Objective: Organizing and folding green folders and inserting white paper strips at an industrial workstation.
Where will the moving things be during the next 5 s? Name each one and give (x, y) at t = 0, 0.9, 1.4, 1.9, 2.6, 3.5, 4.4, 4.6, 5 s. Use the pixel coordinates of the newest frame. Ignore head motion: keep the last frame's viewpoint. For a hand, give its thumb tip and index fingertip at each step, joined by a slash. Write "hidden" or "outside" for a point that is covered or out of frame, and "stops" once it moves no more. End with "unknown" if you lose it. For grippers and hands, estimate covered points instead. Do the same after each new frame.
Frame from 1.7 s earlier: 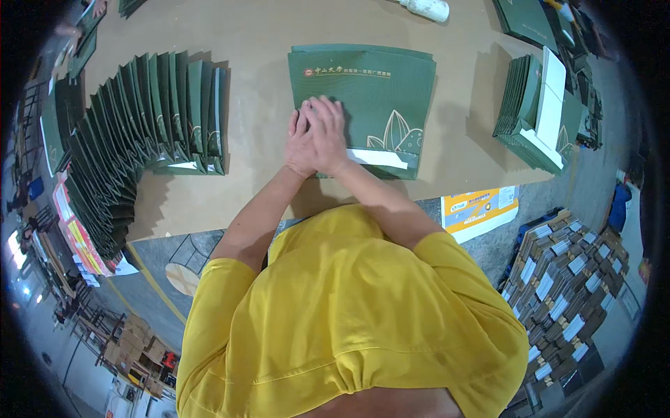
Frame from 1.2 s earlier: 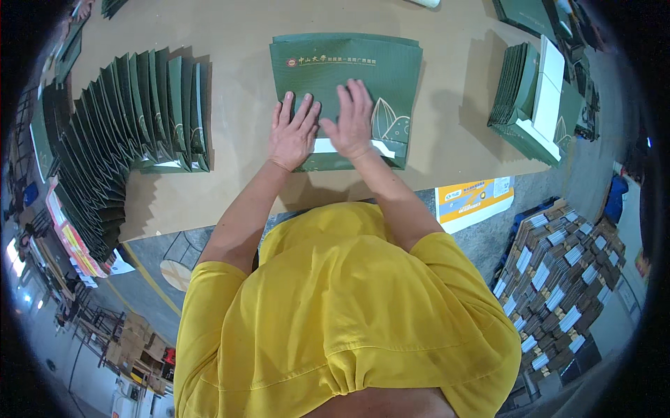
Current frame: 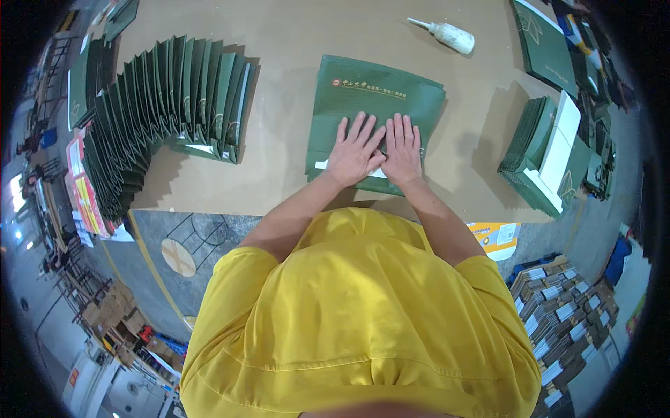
squared stack of green folders: (374, 123) (373, 123) (368, 125) (390, 191) (382, 185) (389, 124) (375, 119) (371, 119) (370, 122)
left hand: (383, 157)/(382, 128) (328, 127)/(306, 105) (326, 123)/(321, 127) (322, 170)/(333, 178) (319, 165)/(330, 169) (315, 132)/(322, 118) (329, 128)/(306, 103) (374, 146)/(364, 117) (369, 150)/(360, 123)
right hand: (376, 149)/(391, 118) (391, 145)/(421, 121) (411, 132)/(423, 121) (463, 178)/(444, 180) (445, 170)/(432, 171) (449, 153)/(451, 129) (382, 139)/(398, 109) (378, 142)/(394, 111) (376, 149)/(391, 119)

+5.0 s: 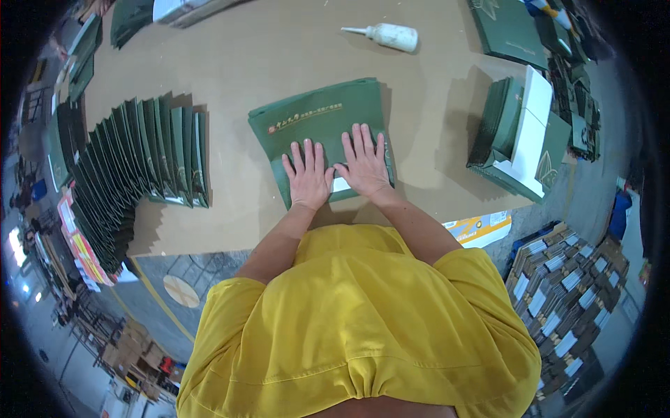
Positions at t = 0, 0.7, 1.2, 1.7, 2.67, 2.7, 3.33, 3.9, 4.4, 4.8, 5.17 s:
squared stack of green folders: (327, 141) (322, 130) (316, 135) (319, 132) (389, 166) (386, 171) (377, 203) (427, 171) (456, 54) (517, 121) (508, 130)
bundle of white paper strips: (534, 120) (534, 120) (534, 120) (534, 120) (534, 120) (534, 120) (534, 120) (534, 120) (507, 96) (537, 124) (558, 148)
left hand: (331, 168)/(317, 144) (313, 143)/(306, 123) (302, 109)/(293, 110) (321, 130)/(297, 110) (357, 118)/(365, 56) (358, 114)/(370, 44) (335, 159)/(355, 112) (362, 165)/(374, 134) (376, 82)/(379, 64) (483, 104)/(483, 109) (478, 119)/(472, 119)
right hand: (337, 166)/(347, 134) (358, 185)/(361, 176) (353, 191)/(359, 173) (353, 183)/(354, 163) (424, 178)/(439, 157) (426, 183)/(442, 159) (426, 228)/(437, 184) (473, 154)/(470, 113) (476, 116)/(512, 106) (521, 131)/(518, 117) (550, 169)/(541, 149)

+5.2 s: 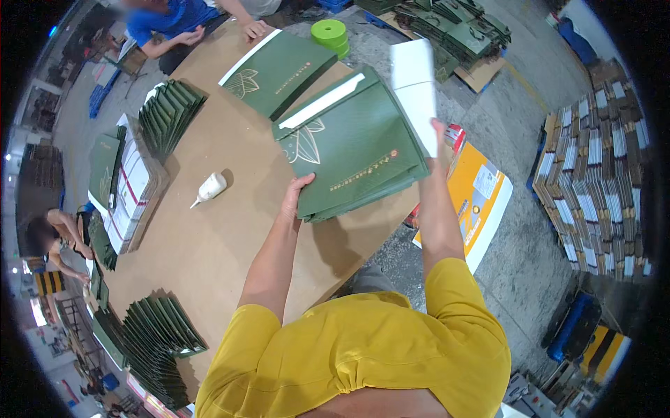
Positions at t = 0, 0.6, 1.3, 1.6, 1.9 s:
bundle of white paper strips: (415, 92) (363, 132) (361, 123) (365, 125) (363, 147)
left hand: (309, 173)/(317, 172) (333, 168)/(331, 163) (326, 161)/(303, 150) (330, 166)/(315, 151) (333, 171)/(305, 157)
right hand: (429, 118)/(411, 112) (362, 166)/(377, 132) (361, 158)/(383, 123) (367, 168)/(383, 128) (365, 195)/(382, 157)

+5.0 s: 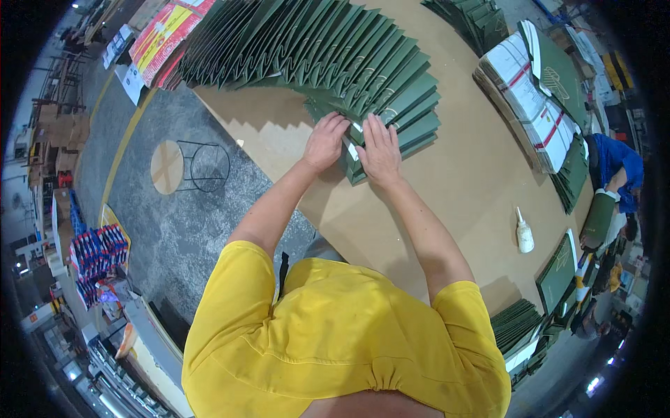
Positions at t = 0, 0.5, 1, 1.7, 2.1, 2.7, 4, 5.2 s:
fanned batch of green folders: (385, 117) (385, 117) (385, 117) (387, 114) (387, 113) (388, 113) (423, 159) (416, 147)
left hand: (337, 134)/(347, 119) (345, 149)/(349, 134) (360, 95)/(361, 76) (364, 88)/(352, 71) (359, 89)/(354, 76) (356, 92)/(356, 79) (407, 158)/(416, 151) (369, 153)/(368, 125)
right hand: (359, 148)/(366, 121) (359, 162)/(367, 140) (360, 158)/(367, 133) (403, 147)/(398, 153) (402, 146)/(401, 150) (400, 149)/(403, 150) (452, 218)/(451, 217) (379, 178)/(394, 155)

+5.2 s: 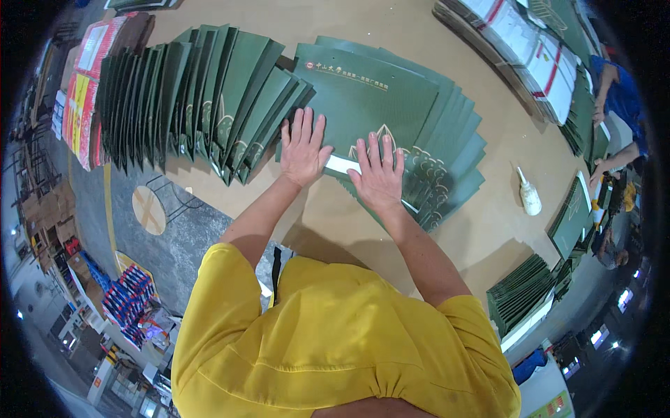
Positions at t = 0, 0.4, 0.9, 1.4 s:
fanned batch of green folders: (385, 127) (392, 134) (409, 149) (425, 168)
left hand: (331, 147)/(320, 115) (327, 141)/(317, 110) (356, 149)/(351, 118) (371, 171)/(366, 142)
right hand: (350, 172)/(361, 143) (365, 173)/(374, 142) (396, 184)/(413, 155) (388, 184)/(407, 161)

